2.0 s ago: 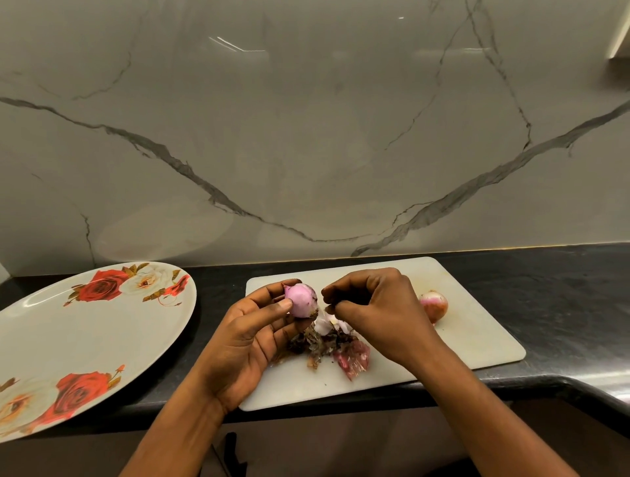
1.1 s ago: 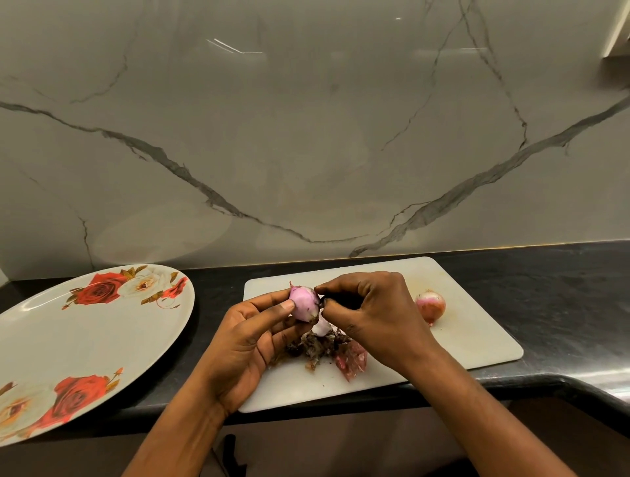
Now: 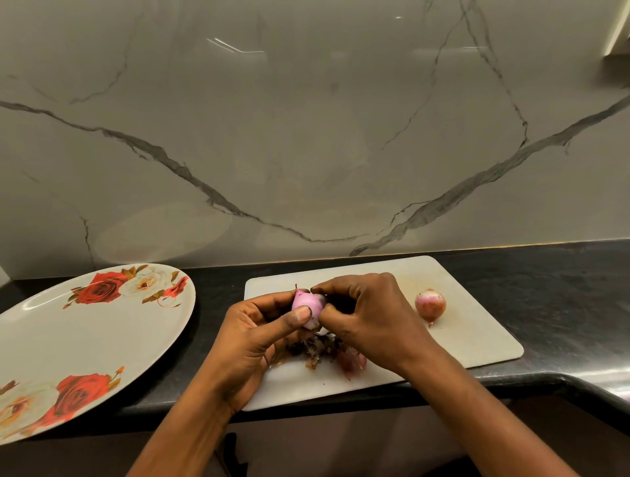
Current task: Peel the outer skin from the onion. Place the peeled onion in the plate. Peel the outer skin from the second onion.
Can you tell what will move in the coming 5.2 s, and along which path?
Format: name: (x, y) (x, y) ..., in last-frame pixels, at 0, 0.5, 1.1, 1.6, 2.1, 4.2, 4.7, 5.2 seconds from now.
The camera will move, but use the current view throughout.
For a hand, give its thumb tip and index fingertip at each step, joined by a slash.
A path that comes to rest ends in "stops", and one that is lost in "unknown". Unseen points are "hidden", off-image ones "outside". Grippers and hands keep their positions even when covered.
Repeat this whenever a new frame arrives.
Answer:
small purple onion: (308, 308) (299, 302) (293, 298) (309, 301) (416, 249) (241, 240) (140, 316) (152, 314)
left hand: (302, 317)/(306, 294) (287, 303)/(300, 287) (288, 305)/(287, 282) (306, 310)/(302, 287) (303, 293)/(309, 282) (269, 286)/(273, 274) unknown
right hand: (316, 303)/(309, 284) (336, 295)/(328, 274) (327, 303)/(317, 280) (309, 311)/(307, 274) (407, 257)/(414, 243) (229, 253)/(243, 240) (132, 328)/(146, 302) (243, 248)/(244, 230)

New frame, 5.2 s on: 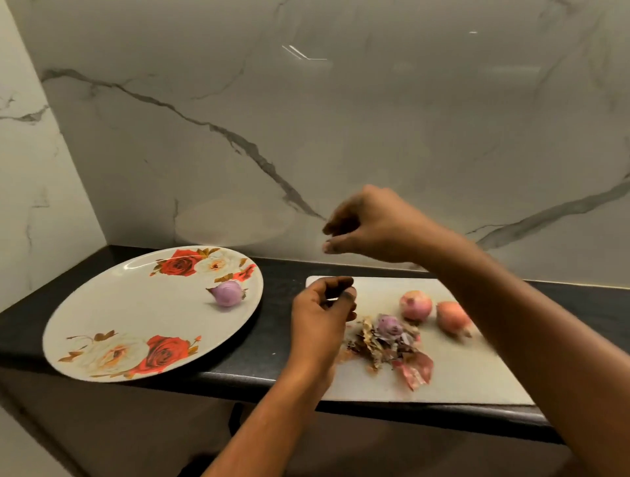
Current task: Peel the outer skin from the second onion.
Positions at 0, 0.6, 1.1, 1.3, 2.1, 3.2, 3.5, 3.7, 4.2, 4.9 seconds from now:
small pinkish-red onion: (415, 305) (415, 301) (382, 283) (375, 286) (375, 291) (372, 291) (372, 290) (372, 292) (371, 288) (367, 287)
left hand: (353, 290)/(355, 280) (363, 293)/(367, 283) (382, 297)/(375, 265) (369, 284)/(375, 275) (365, 279)/(380, 290) (361, 278)/(372, 287) (364, 281)/(374, 286) (362, 280)/(372, 286) (358, 274)/(370, 283) (353, 270)/(368, 285)
right hand: (324, 246)/(325, 229) (415, 315)/(396, 283) (385, 301)/(377, 264) (395, 295)/(386, 264) (387, 300)/(382, 272) (388, 299)/(383, 278) (386, 291)/(380, 279) (392, 291)/(385, 280) (396, 294)/(391, 286) (402, 303)/(400, 297)

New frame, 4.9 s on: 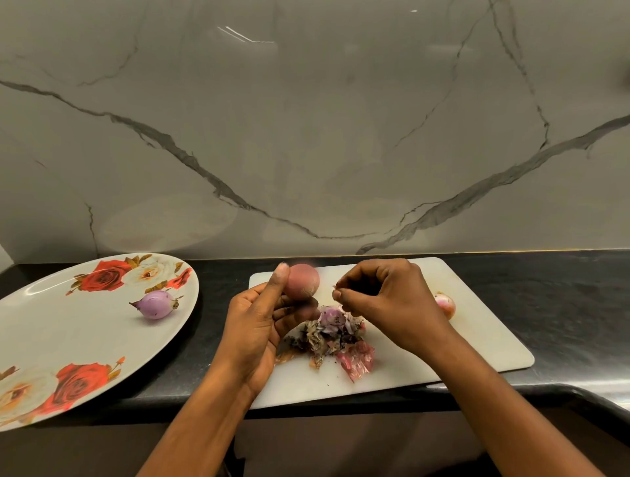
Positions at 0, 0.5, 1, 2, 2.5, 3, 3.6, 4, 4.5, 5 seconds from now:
small pinkish-red onion: (301, 281) (308, 287) (309, 294) (314, 300) (312, 295) (310, 290) (310, 289) (312, 290) (309, 286) (307, 285)
left hand: (284, 265)/(304, 279) (295, 268)/(317, 283) (297, 270)/(317, 292) (304, 274)/(320, 299) (303, 272)/(320, 294) (296, 269)/(315, 288) (292, 273)/(313, 283) (297, 276)/(316, 283) (289, 273)/(310, 280) (286, 272)/(311, 280)
right hand: (340, 293)/(337, 287) (328, 291)/(324, 268) (329, 283)/(324, 279) (329, 289)/(323, 279) (330, 290)/(323, 273) (346, 286)/(338, 275) (326, 293)/(323, 274) (320, 291)/(320, 271) (333, 288)/(328, 274) (332, 285)/(327, 281)

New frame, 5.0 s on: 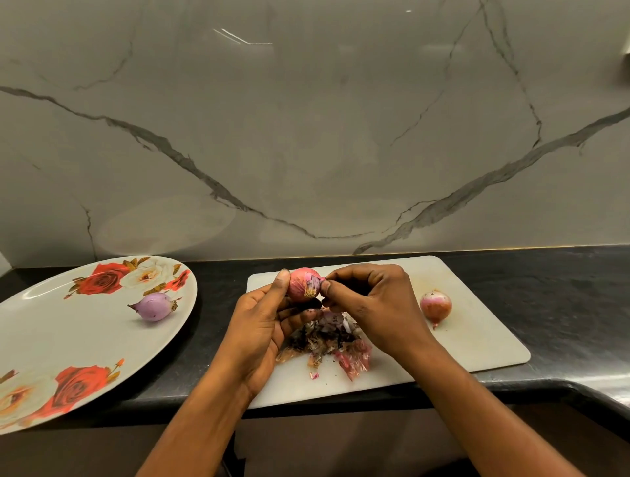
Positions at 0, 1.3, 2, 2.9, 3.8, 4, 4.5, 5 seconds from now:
small pinkish-red onion: (304, 284) (303, 286) (301, 286) (303, 286) (308, 292) (313, 296) stops
left hand: (283, 272)/(308, 280) (286, 275)/(307, 267) (283, 275)/(306, 268) (284, 276)/(309, 269) (298, 267)/(321, 292) (307, 270)/(329, 298) stops
right hand: (329, 284)/(324, 280) (317, 288)/(315, 272) (324, 285)/(319, 273) (327, 279)/(321, 278) (331, 285)/(323, 273) (334, 293)/(326, 271) stops

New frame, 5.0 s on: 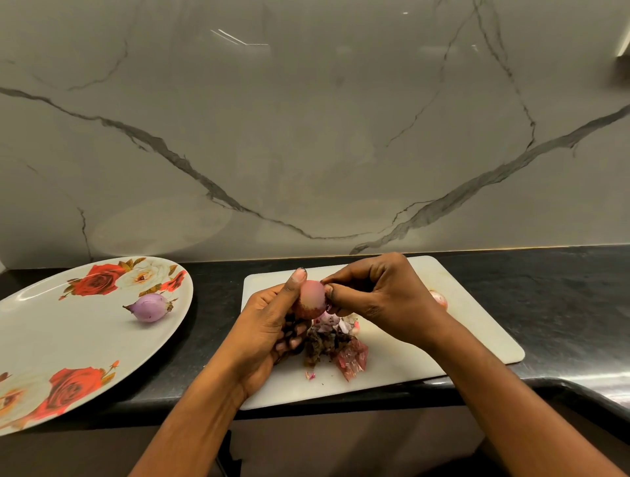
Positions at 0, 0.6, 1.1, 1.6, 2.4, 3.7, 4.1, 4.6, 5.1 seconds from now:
left hand: (304, 271)/(323, 302) (303, 269)/(323, 300) (304, 271)/(324, 302) (299, 270)/(318, 294) (302, 267)/(316, 300) (302, 269)/(320, 302) (314, 281)/(327, 290) (298, 290)/(311, 275) (302, 291)/(313, 274)
right hand: (331, 290)/(324, 282) (331, 296)/(324, 280) (335, 288)/(325, 282) (334, 285)/(326, 281) (332, 283)/(325, 278) (331, 287)/(327, 289) (329, 281)/(326, 282) (339, 286)/(334, 274) (322, 289)/(320, 282)

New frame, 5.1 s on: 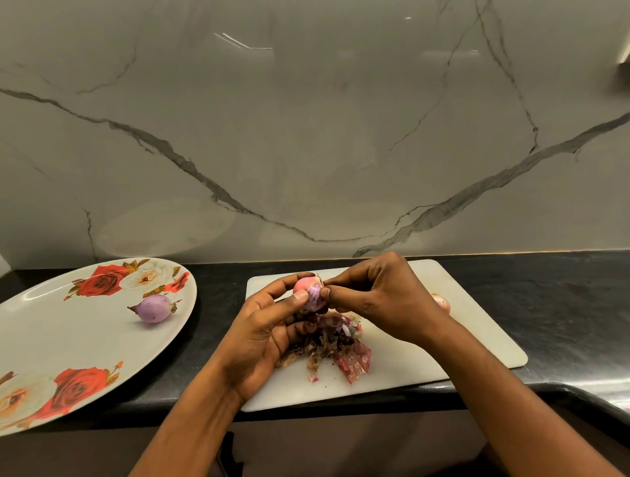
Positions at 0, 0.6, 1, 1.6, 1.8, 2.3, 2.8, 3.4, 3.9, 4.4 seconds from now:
right hand: (325, 292)/(323, 285) (333, 282)/(329, 280) (335, 285)/(329, 282) (335, 282)/(329, 281) (335, 282)/(328, 280) (329, 278)/(322, 276) (351, 279)/(343, 274) (330, 297)/(323, 275) (336, 297)/(329, 284) (337, 285)/(330, 274)

